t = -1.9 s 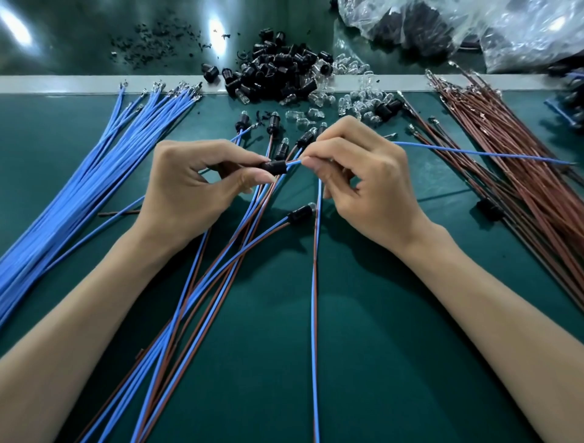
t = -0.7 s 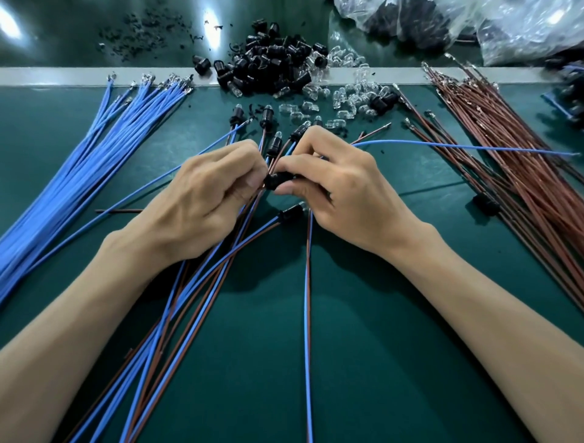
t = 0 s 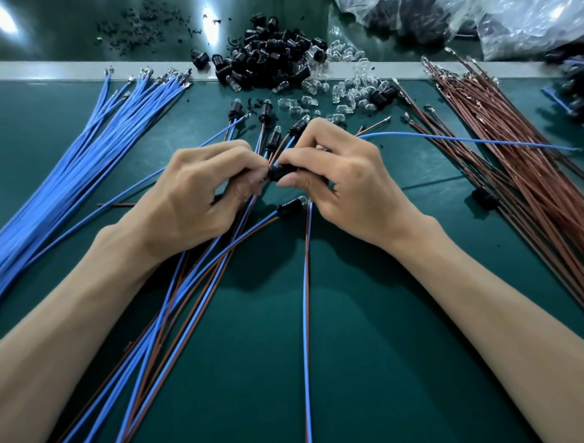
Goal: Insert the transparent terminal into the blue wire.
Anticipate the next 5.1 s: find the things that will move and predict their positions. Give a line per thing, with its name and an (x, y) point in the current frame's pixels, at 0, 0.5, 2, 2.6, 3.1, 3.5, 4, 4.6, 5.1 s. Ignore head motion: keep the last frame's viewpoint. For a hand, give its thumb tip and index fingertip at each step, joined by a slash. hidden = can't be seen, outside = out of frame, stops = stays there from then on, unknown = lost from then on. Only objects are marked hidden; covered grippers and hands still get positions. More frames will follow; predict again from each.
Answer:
black plastic socket: (281, 172) (281, 175) (276, 172) (276, 179) (275, 169) (269, 158) (269, 162) stops
blue wire: (406, 134) (404, 133) (402, 133) (402, 136) (404, 135) (409, 142) (414, 112) (412, 136) (400, 133)
brown wire: (251, 181) (251, 183) (250, 182) (249, 186) (247, 179) (241, 169) stops
left hand: (262, 166)/(263, 172) (261, 166)/(264, 178) (261, 152)/(261, 166) (262, 161)/(261, 179) (263, 146)/(257, 105) (271, 166)/(266, 130) (274, 168)/(265, 153) (279, 174)/(265, 156) (278, 168)/(267, 154)
right hand: (280, 170)/(284, 159) (282, 170)/(285, 163) (281, 163)/(286, 164) (282, 167)/(278, 164) (274, 167)/(278, 155) (303, 153)/(277, 138) (293, 139)/(298, 139) (296, 148)/(291, 115) (294, 146)/(296, 118)

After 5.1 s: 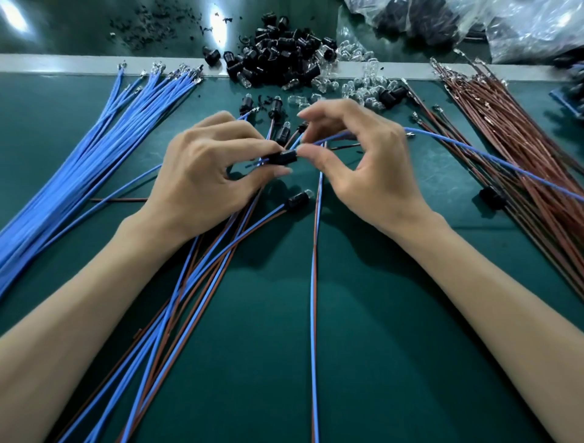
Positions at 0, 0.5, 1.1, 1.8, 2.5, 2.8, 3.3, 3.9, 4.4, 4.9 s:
black plastic socket: (281, 158) (274, 148) (280, 149) (261, 135) (269, 144) (255, 133) (265, 150) hidden hidden hidden
blue wire: (411, 130) (376, 119) (303, 146) (225, 138) (157, 151) (153, 155) (158, 157) (156, 159) (139, 165) (130, 168)
brown wire: (251, 166) (245, 157) (236, 159) (225, 152) (190, 178) (186, 175) (187, 178) (175, 179) (155, 180) (147, 184)
left hand: (288, 162)/(277, 148) (282, 145)/(270, 141) (284, 144)/(271, 141) (260, 133)/(253, 123) (269, 142)/(266, 132) (259, 136)/(255, 121) (271, 148)/(274, 130) (267, 145)/(270, 136) (285, 149)/(279, 149) (275, 144)/(272, 152)
right hand: (304, 140)/(307, 113) (342, 119)/(343, 98) (314, 137)/(318, 114) (318, 136)/(319, 137) (306, 140)/(306, 137) (330, 121)/(328, 132) (318, 143)/(320, 130) (323, 137)/(322, 127) (303, 60)/(303, 57) (298, 77)/(303, 76)

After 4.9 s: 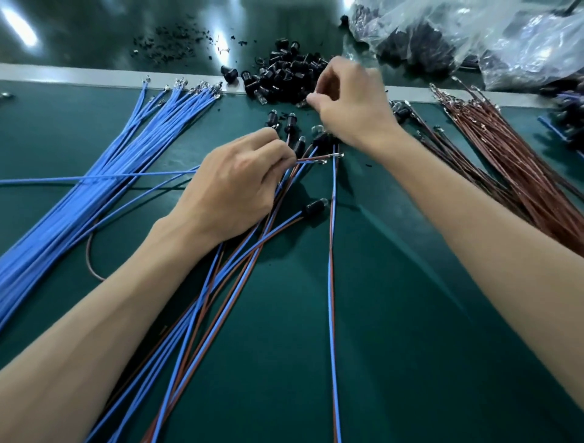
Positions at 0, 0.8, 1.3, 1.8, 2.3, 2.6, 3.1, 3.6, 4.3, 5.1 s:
blue wire: (155, 174) (149, 175) (145, 177) (153, 178) (157, 179) (156, 179) (160, 180) (159, 180) (163, 180) (170, 181)
brown wire: (169, 189) (166, 190) (158, 191) (161, 192) (160, 193) (159, 193) (160, 194) (159, 193) stops
small transparent terminal: hidden (323, 169) (315, 165) (314, 168) (335, 159) (337, 162) (318, 180) stops
left hand: (291, 155)/(286, 163) (303, 168)/(296, 166) (301, 166)/(295, 167) (303, 165)/(293, 167) (299, 173)/(293, 180) (301, 177)/(294, 183) (305, 181)/(297, 187) (302, 181)/(295, 187) (304, 181)/(297, 191) (309, 184)/(300, 192)
right hand: (310, 96)/(315, 96) (324, 159)/(314, 145) (311, 177)/(312, 158) (318, 173)/(313, 175) (330, 155)/(331, 152) (338, 155)/(334, 147) (320, 187)/(318, 174) (316, 182)/(312, 172) (315, 185)/(308, 163) (322, 187)/(316, 173)

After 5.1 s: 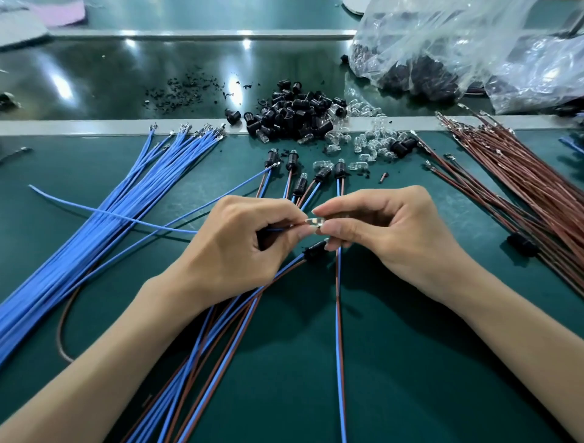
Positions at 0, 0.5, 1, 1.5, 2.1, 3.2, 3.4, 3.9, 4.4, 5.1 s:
blue wire: (164, 228) (164, 225) (162, 224) (160, 222) (155, 223) (159, 233) (156, 232) (158, 234) (162, 234) (183, 237)
small transparent terminal: (318, 222) (318, 227) (320, 230) (320, 226) (320, 220) (336, 205) (333, 207) (327, 212) (331, 213) (326, 216)
left hand: (311, 224)/(303, 232) (306, 221)/(302, 223) (302, 223)/(299, 226) (301, 223)/(297, 224) (302, 218)/(295, 221) (307, 208)/(314, 198) (309, 209)/(316, 201) (312, 216)/(319, 210) (311, 220)/(321, 218) (319, 226)/(330, 225)
right hand: (325, 228)/(317, 213) (319, 221)/(308, 216) (320, 227)/(307, 216) (323, 221)/(311, 208) (318, 219)/(314, 205) (323, 215)/(328, 181) (326, 214)/(324, 181) (323, 217)/(319, 186) (328, 215)/(324, 187) (323, 217)/(319, 202)

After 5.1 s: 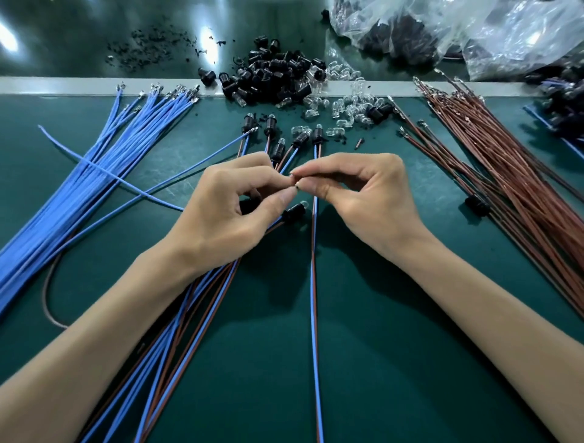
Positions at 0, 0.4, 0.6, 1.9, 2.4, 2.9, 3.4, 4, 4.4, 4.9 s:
black plastic socket: (249, 205) (246, 196) (248, 197) (275, 178) (284, 180) (283, 187) (291, 200) (297, 203) (308, 199) (309, 197)
blue wire: (160, 202) (153, 198) (151, 196) (126, 198) (124, 214) (122, 218) (119, 218) (121, 220) (127, 218) (124, 216)
brown wire: (137, 208) (139, 205) (138, 204) (141, 214) (130, 230) (127, 237) (124, 235) (129, 237) stops
small transparent terminal: (300, 181) (303, 177) (302, 172) (314, 161) (303, 171) (310, 186) (316, 199) (325, 205) (343, 179) (364, 148)
left hand: (293, 190)/(304, 190) (292, 182)/(293, 169) (293, 180)/(294, 174) (278, 177)/(251, 188) (275, 178)/(275, 209) (277, 183)/(268, 223) (282, 195)/(277, 235) (285, 194)/(267, 234) (275, 190)/(255, 225) (279, 189)/(257, 226)
right hand: (298, 182)/(294, 167) (300, 182)/(294, 158) (302, 182)/(298, 155) (313, 165)/(315, 151) (300, 174)/(302, 155) (296, 185)/(296, 161) (278, 206)/(284, 192) (281, 205)/(289, 201) (289, 201)/(296, 201) (292, 198)/(303, 201)

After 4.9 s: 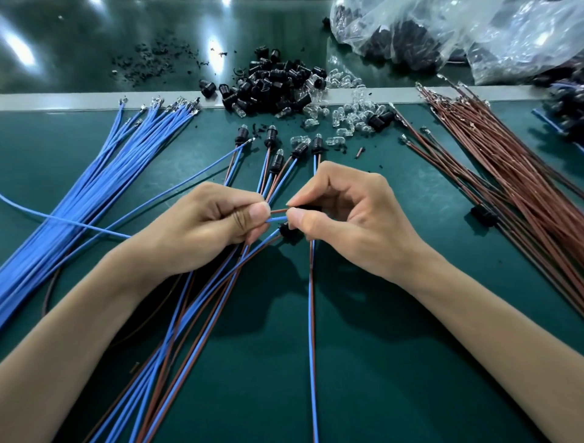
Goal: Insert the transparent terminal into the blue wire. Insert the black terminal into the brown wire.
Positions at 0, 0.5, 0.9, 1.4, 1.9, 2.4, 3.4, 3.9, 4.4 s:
black plastic socket: (308, 209) (371, 136) (261, 117) (254, 113) (254, 113) (254, 113) (254, 113) hidden hidden
blue wire: (119, 235) (224, 208) (296, 291) (214, 274) (213, 282) stops
brown wire: (123, 251) (200, 231) (316, 253) (253, 268) (253, 272) stops
small transparent terminal: (363, 159) (384, 128) hidden hidden hidden hidden hidden hidden hidden
small transparent terminal: (336, 142) (336, 142) (336, 142) (336, 142) (293, 134) (307, 106) hidden hidden hidden
left hand: (275, 204)/(253, 242) (274, 195)/(255, 226) (283, 169)/(288, 187) (236, 181)/(230, 169) (253, 180)/(246, 149) (242, 173)/(247, 158) (237, 168)/(245, 156) (246, 165)/(230, 135) (260, 198)/(261, 187)
right hand: (289, 212)/(300, 215) (358, 130)/(362, 125) (341, 150)/(334, 139) (343, 138)/(341, 119) (295, 141)/(295, 132) (306, 106)/(301, 97) (263, 104)/(272, 104) (255, 90)/(263, 92) (253, 112)/(254, 105)

